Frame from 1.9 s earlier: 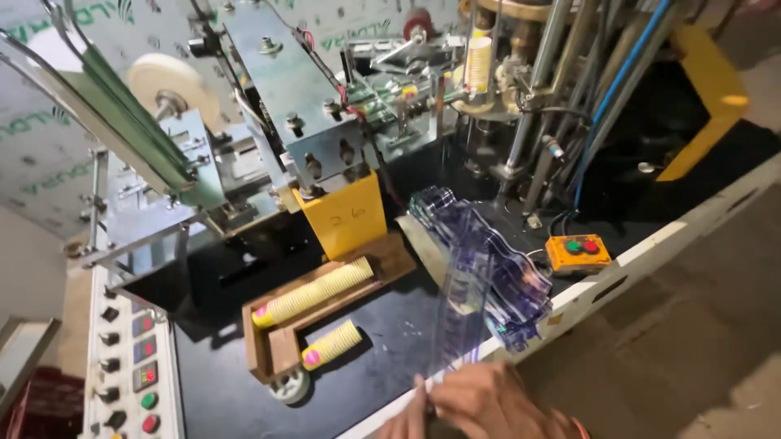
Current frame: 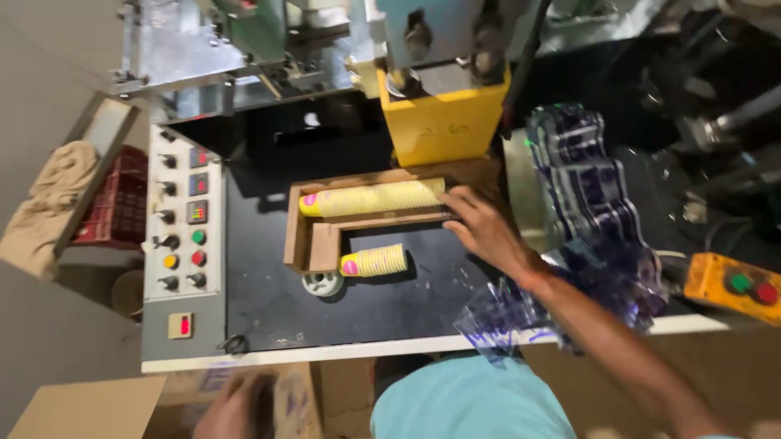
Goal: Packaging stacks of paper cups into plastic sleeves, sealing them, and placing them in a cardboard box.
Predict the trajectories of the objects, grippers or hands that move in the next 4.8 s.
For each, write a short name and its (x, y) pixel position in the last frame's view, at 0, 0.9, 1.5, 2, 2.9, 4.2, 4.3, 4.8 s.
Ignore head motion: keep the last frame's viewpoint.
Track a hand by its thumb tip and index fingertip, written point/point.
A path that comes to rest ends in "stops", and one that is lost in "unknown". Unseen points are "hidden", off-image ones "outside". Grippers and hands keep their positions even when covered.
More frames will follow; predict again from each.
long stack of yellow paper cups: (373, 198) (372, 205) outside outside outside outside outside outside
clear plastic sleeve with purple print: hidden (331, 288) (293, 392) outside outside outside outside outside
right hand: (448, 225)/(442, 194) (439, 233)/(423, 194) outside outside outside outside outside (201, 427)/(201, 426)

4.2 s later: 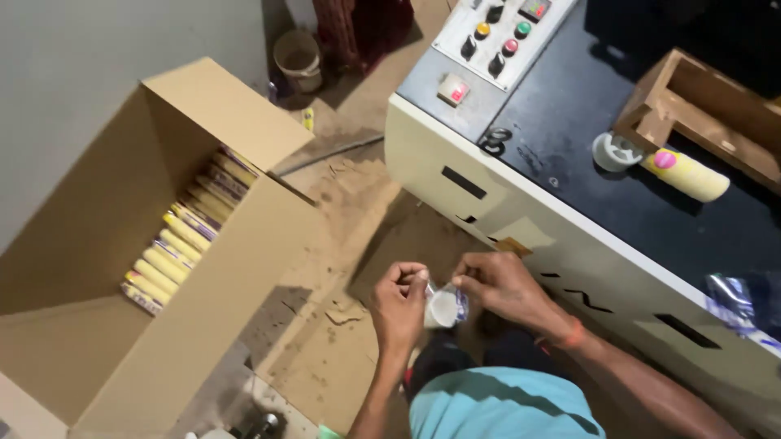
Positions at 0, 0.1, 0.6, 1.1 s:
long stack of yellow paper cups: (441, 309) (427, 299) (416, 229) (469, 240)
clear plastic sleeve with purple print: (447, 305) (431, 294) (413, 225) (458, 227)
left hand: (419, 270)/(419, 269) (409, 261)/(411, 255) (364, 200)/(367, 201) (336, 120)/(337, 132)
right hand: (457, 274)/(469, 271) (453, 270)/(454, 271) (432, 172)/(431, 172) (437, 68)/(438, 82)

